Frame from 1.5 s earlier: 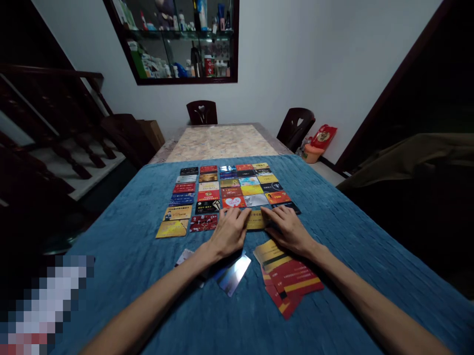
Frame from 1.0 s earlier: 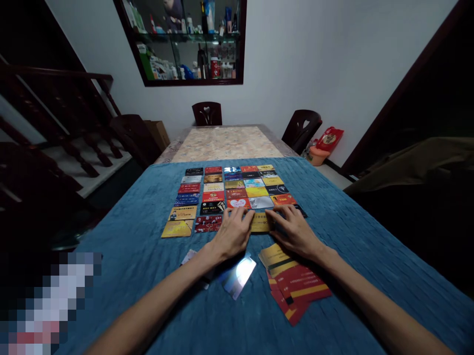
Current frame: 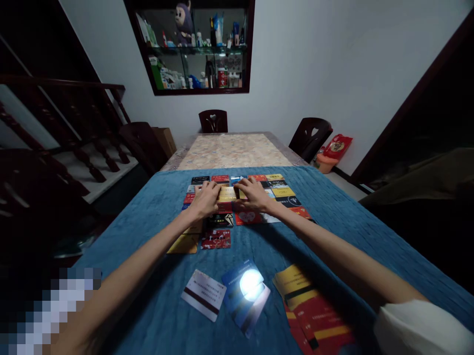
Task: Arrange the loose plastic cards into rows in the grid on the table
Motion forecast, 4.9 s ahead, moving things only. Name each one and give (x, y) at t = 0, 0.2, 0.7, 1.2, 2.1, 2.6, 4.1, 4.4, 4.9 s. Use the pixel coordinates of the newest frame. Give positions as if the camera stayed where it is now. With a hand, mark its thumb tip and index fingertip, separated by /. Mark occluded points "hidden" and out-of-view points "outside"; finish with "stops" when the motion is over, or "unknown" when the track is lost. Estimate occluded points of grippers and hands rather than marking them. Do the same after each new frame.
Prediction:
gold plastic card: (227, 194) (222, 189) (220, 185) (220, 185) (220, 187) (225, 187) stops
red plastic card: (323, 323) (323, 323) (323, 323) (323, 323) (323, 323) (323, 323) (323, 323) (323, 323) (316, 297)
left hand: (216, 202)/(223, 191) (214, 196)/(218, 188) (212, 190)/(216, 186) (212, 191)/(216, 188) (211, 192)/(216, 190) (217, 190)/(220, 191) (323, 313)/(319, 297) (343, 354)/(328, 317) (320, 320)/(312, 291)
right hand: (236, 201)/(233, 187) (233, 195)/(229, 185) (229, 190)/(227, 184) (228, 191)/(227, 186) (228, 191)/(226, 188) (235, 189)/(231, 186) (302, 246)/(299, 246) (306, 258)/(302, 257) (313, 282)/(301, 270)

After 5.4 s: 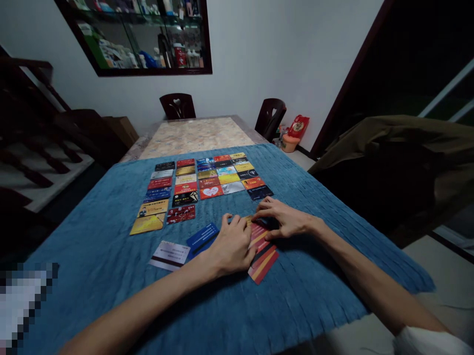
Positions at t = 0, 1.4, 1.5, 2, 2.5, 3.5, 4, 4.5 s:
red plastic card: (257, 233) (247, 215) (247, 215) (245, 215) (242, 213) (236, 210) (232, 204) (201, 198)
left hand: (258, 246)/(252, 238) (233, 220)/(239, 224) (231, 219)/(240, 219) (231, 217)/(240, 215) (228, 214)/(237, 211) (224, 211)/(234, 203) (223, 210)/(232, 195) (194, 206)/(202, 191)
right hand: (262, 240)/(251, 222) (258, 217)/(248, 213) (257, 216)/(247, 211) (256, 215)/(246, 208) (251, 216)/(245, 204) (253, 212)/(242, 199) (248, 208)/(237, 192) (218, 204)/(207, 190)

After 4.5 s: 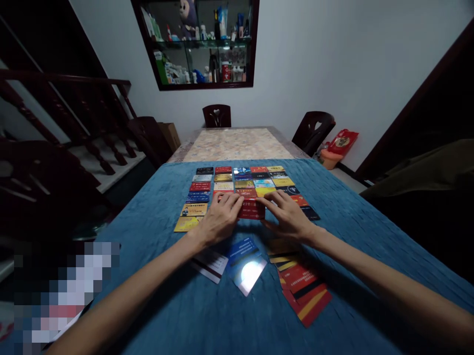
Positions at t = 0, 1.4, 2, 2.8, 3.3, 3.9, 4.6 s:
red plastic card: (251, 208) (200, 184) stops
left hand: (236, 213)/(245, 199) (190, 190)/(197, 186) (194, 191)/(198, 188) (194, 189)/(198, 189) (202, 187)/(204, 190) (233, 204)/(234, 207) (272, 238)/(272, 239)
right hand: (261, 216)/(252, 200) (208, 189)/(209, 186) (208, 190)/(209, 187) (211, 190)/(210, 188) (221, 187)/(219, 188) (247, 199)/(246, 200) (282, 226)/(279, 228)

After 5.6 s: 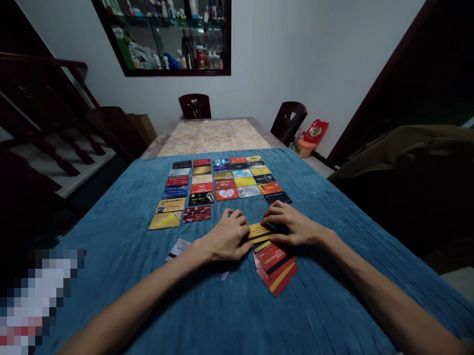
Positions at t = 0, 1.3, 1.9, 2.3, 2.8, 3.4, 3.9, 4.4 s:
gold plastic card: (258, 232) (252, 216) (249, 213) (248, 212) (247, 211) (242, 209) (219, 189) (203, 173)
left hand: (252, 246)/(248, 239) (240, 219)/(248, 212) (235, 218)/(247, 207) (237, 217)/(245, 204) (237, 221)/(243, 204) (231, 217)/(235, 203) (210, 197)/(213, 187) (194, 180)/(198, 175)
right hand: (267, 239)/(261, 229) (261, 217)/(254, 208) (260, 215)/(252, 205) (257, 217)/(250, 202) (258, 218)/(251, 202) (254, 214)/(245, 200) (231, 195)/(224, 183) (214, 179)/(212, 170)

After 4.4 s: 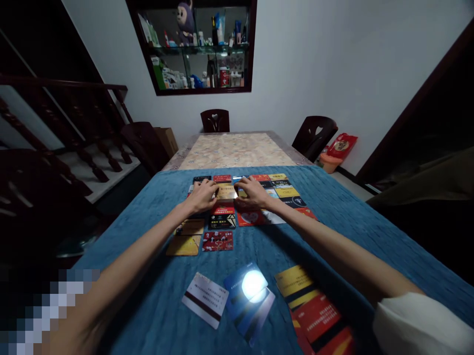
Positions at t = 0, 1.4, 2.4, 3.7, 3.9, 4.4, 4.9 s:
left hand: (216, 199)/(220, 193) (214, 191)/(218, 190) (218, 191)/(220, 191) (249, 261)/(249, 259) (248, 283)/(246, 272) (249, 302)/(247, 279) (247, 300)/(248, 279)
right hand: (237, 198)/(234, 188) (230, 190)/(229, 188) (237, 190)/(235, 190) (264, 252)/(261, 250) (258, 277)/(251, 262) (257, 296)/(246, 272) (259, 295)/(250, 272)

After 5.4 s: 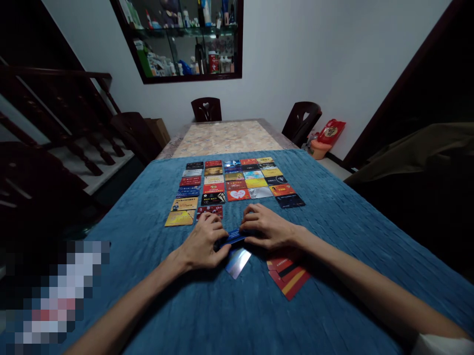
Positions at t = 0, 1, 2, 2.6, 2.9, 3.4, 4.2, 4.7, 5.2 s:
blue plastic card: (234, 237) (231, 224) (230, 222) (229, 220) (228, 221) (217, 213) (188, 190) stops
left hand: (229, 245)/(230, 243) (221, 225)/(227, 223) (219, 222)/(226, 212) (219, 230)/(226, 209) (220, 230)/(224, 210) (207, 222)/(213, 205) (178, 196)/(184, 188) (178, 198)/(183, 191) (178, 198)/(185, 194)
right hand: (243, 241)/(238, 235) (243, 223)/(232, 217) (242, 227)/(231, 212) (243, 225)/(232, 209) (243, 227)/(232, 209) (230, 220)/(223, 204) (198, 196)/(197, 188) stops

